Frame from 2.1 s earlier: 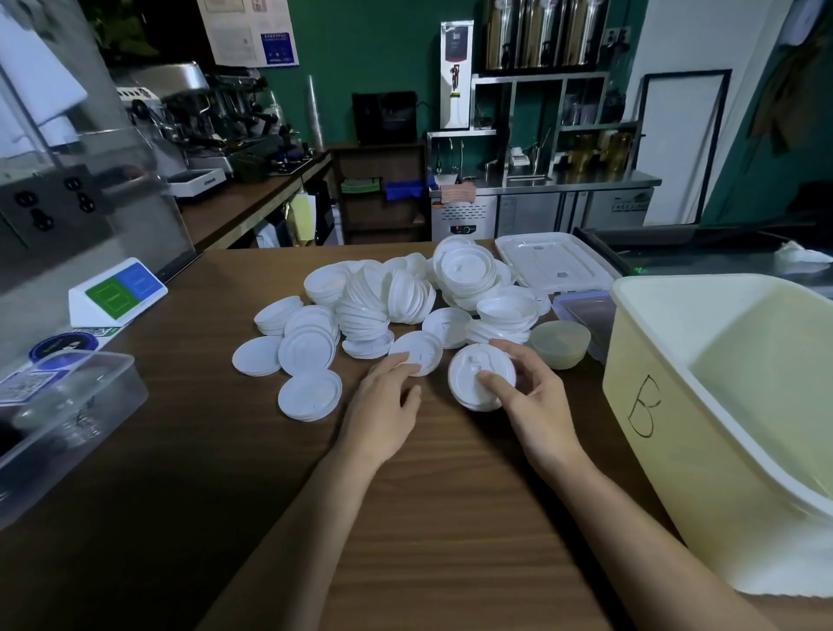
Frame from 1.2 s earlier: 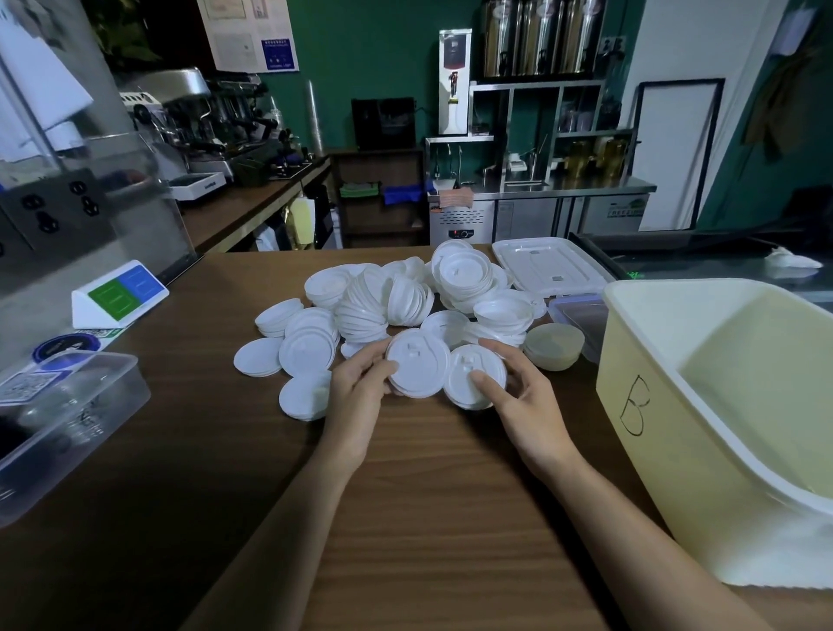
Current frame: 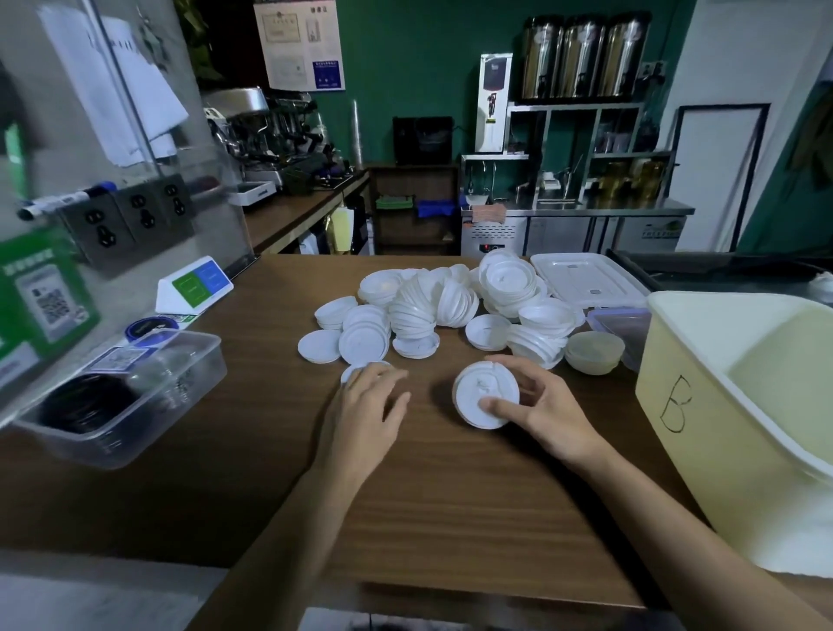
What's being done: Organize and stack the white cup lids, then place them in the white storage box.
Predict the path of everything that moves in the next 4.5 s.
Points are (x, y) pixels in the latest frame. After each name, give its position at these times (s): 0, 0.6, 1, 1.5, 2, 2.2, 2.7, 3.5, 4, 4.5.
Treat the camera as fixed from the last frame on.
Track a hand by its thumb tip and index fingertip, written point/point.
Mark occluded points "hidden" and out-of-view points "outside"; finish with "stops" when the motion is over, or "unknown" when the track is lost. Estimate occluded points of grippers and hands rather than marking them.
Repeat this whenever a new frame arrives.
stack of white cup lids: (485, 394) (471, 371) (490, 364) (500, 365) (487, 368) (490, 364) (483, 364) (493, 356) (500, 359) (478, 362)
white cup lid: (363, 373) (394, 379) (425, 379) (476, 365) (487, 367) (489, 364) (482, 363) hidden hidden hidden
white cup lid: hidden hidden (450, 382) (450, 382) (450, 382) (450, 382) (450, 382) (442, 373) (469, 358) (482, 354)
left hand: (406, 395)/(405, 376) (391, 401)/(399, 393) (428, 398)/(424, 378) (465, 361)/(464, 318) (478, 359)/(470, 333) (474, 356)/(472, 338) (463, 350)/(471, 322) (458, 404)/(454, 375) (463, 368)/(463, 349) (470, 364)/(470, 360)
right hand: (483, 406)/(485, 364) (466, 378)/(477, 345) (483, 367)/(492, 334) (511, 360)/(490, 331) (487, 357)/(483, 333) (493, 354)/(487, 332) (494, 347)/(486, 332) (496, 352)/(501, 328) (497, 357)/(502, 332) (486, 346)/(483, 328)

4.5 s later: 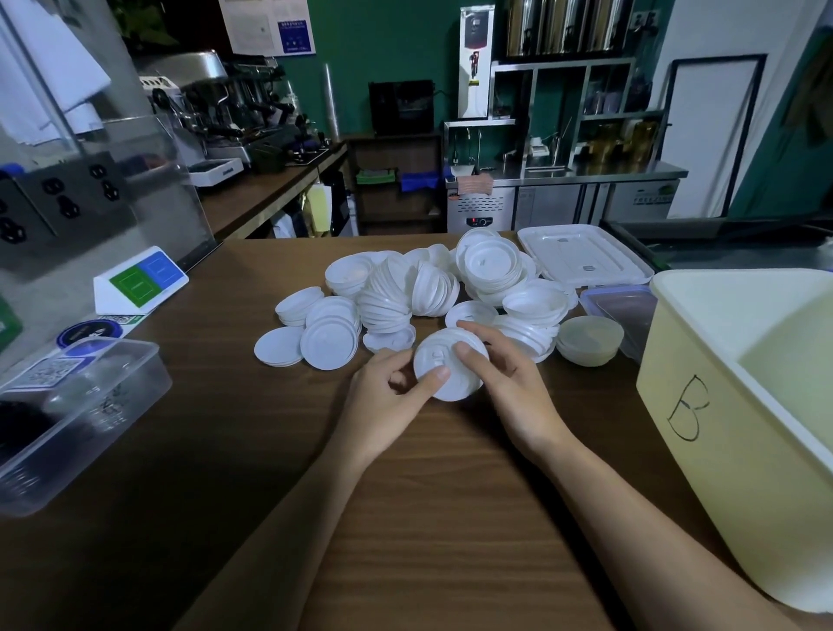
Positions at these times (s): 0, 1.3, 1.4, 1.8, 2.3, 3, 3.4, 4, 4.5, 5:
stack of white cup lids: (452, 364) (441, 381) (442, 380) (457, 367) (462, 368) (458, 369) (454, 369) (445, 367) (449, 369) (455, 374)
white cup lid: (449, 363) (441, 379) (442, 377) hidden hidden hidden hidden hidden hidden hidden
white cup lid: (389, 338) (389, 338) (389, 338) (389, 338) (400, 354) (447, 368) (454, 366) (445, 365) hidden hidden
white cup lid: (328, 343) (328, 343) (328, 343) (328, 343) (328, 343) (328, 343) (328, 343) (328, 343) (323, 344) (349, 356)
left hand: (442, 367)/(442, 362) (435, 368)/(427, 346) (436, 365)/(428, 345) (393, 366)/(393, 338) (390, 370)/(394, 367) (424, 371)/(427, 333) (435, 356)/(439, 343) (441, 380)/(427, 337) (342, 365)/(338, 342) (359, 380)/(365, 358)
right hand: (459, 346)/(456, 323) (455, 359)/(444, 350) (455, 357)/(444, 348) (456, 354)/(467, 332) (464, 357)/(471, 336) (472, 339)/(455, 332) (456, 359)/(459, 335) (451, 365)/(455, 335) (452, 355)/(456, 335) (454, 359)/(464, 342)

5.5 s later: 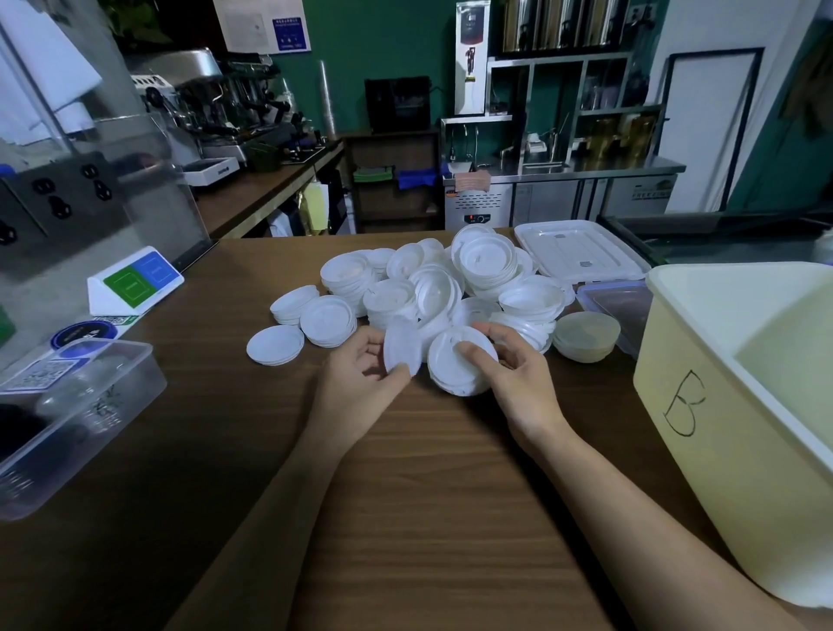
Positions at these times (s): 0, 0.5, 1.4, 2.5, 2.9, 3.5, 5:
stack of white cup lids: (461, 362) (454, 367) (455, 375) (477, 371) (473, 367) (464, 372) (476, 363)
white cup lid: (402, 347) (430, 350) (452, 374) hidden hidden hidden hidden
white cup lid: hidden hidden (427, 337) (425, 333) (413, 333) (459, 369) hidden
left hand: (404, 370)/(399, 350) (413, 352)/(418, 337) (444, 369)/(429, 349) (422, 348)/(421, 338) (407, 338)/(402, 323) (441, 358)/(432, 322) (408, 376)/(423, 361)
right hand: (461, 346)/(468, 328) (467, 345)/(453, 324) (458, 363)/(462, 334) (477, 358)/(475, 338) (471, 355)/(479, 329) (487, 341)/(463, 334) (469, 362)/(478, 331)

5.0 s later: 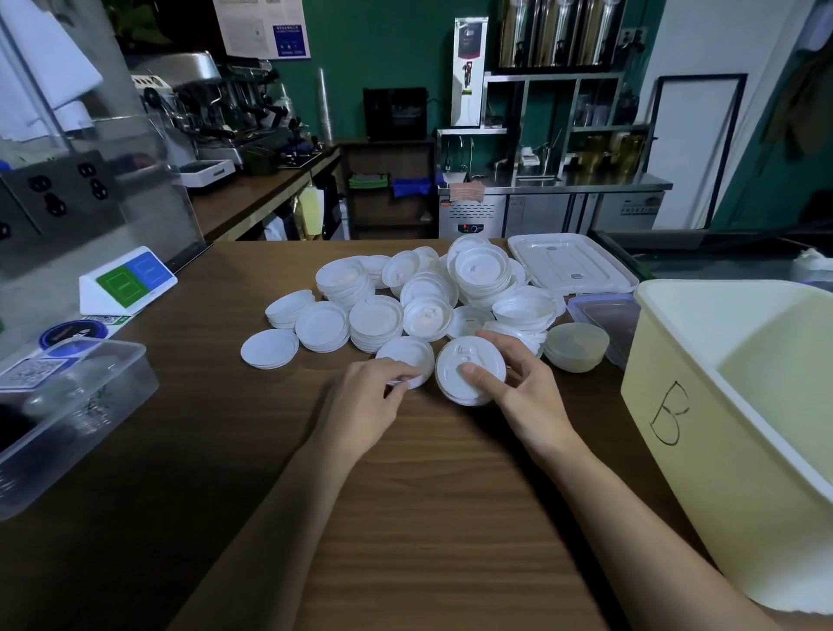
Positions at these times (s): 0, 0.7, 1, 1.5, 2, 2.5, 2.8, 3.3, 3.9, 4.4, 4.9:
stack of white cup lids: (470, 371) (462, 369) (457, 375) (451, 377) (450, 380) (454, 373) (462, 370) (462, 368) (452, 378) stops
white cup lid: (405, 360) (400, 331) (444, 369) (451, 374) (450, 377) hidden hidden hidden hidden hidden hidden
white cup lid: hidden (395, 370) (395, 370) (395, 370) (395, 370) (395, 370) (400, 366) (395, 334) (442, 374) (452, 368) (455, 372)
left hand: (402, 382)/(417, 368) (375, 333)/(375, 317) (416, 352)/(418, 331) (431, 357)/(435, 342) (433, 356)/(444, 340) (410, 353)/(413, 337) (398, 388)/(409, 373) (384, 343)/(381, 314) (418, 363)/(422, 345) (429, 360)/(425, 338) (434, 357)/(440, 338)
right hand: (463, 370)/(472, 339) (469, 362)/(468, 328) (473, 356)/(455, 337) (458, 362)/(451, 342) (465, 357)/(450, 341) (450, 373)/(457, 333) (457, 369)/(465, 334) (465, 362)/(469, 327) (467, 360)/(447, 341) (462, 356)/(451, 338) (467, 358)/(456, 341)

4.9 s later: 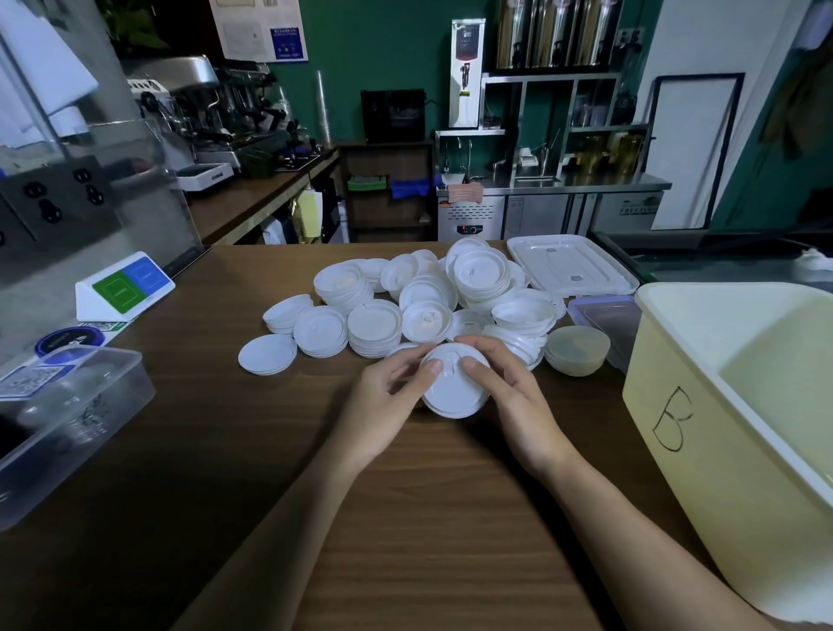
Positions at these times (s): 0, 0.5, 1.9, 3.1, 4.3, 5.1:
stack of white cup lids: (454, 381) (455, 374) (469, 370) (449, 377) stops
white cup lid: (407, 384) (407, 384) (435, 367) (449, 375) hidden hidden
white cup lid: (374, 320) (374, 320) (374, 320) (374, 320) (393, 329) (451, 371)
left hand: (433, 363)/(439, 344) (410, 354)/(422, 349) (424, 365)/(417, 339) (400, 350)/(403, 336) (382, 336)/(378, 312) (428, 353)/(429, 334)
right hand: (466, 363)/(455, 346) (449, 380)/(457, 337) (468, 351)/(466, 327) (442, 388)/(451, 340) (451, 374)/(464, 339) (455, 369)/(457, 341)

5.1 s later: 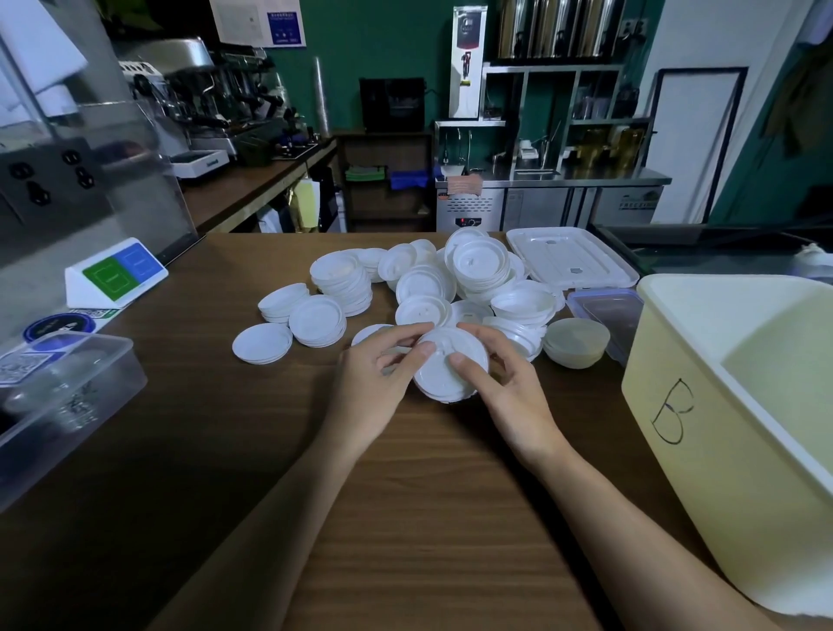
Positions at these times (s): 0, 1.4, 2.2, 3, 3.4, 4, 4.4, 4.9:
white cup lid: (374, 340) (382, 349) (387, 326) (444, 363) (451, 362) (444, 368) hidden hidden
white cup lid: hidden hidden (391, 373) hidden hidden hidden (391, 365) (388, 345)
left hand: (426, 343)/(428, 323) (387, 375)/(395, 363) (369, 319)/(375, 296) (437, 357)/(439, 327) (440, 354)/(430, 316) (436, 357)/(429, 327) (397, 391)/(402, 381) (396, 376)/(390, 368)
right hand: (453, 360)/(456, 331) (460, 353)/(464, 335) (460, 358)/(468, 322) (470, 341)/(448, 330) (465, 350)/(454, 328) (455, 359)/(452, 334) (464, 349)/(466, 325) (463, 349)/(465, 325)

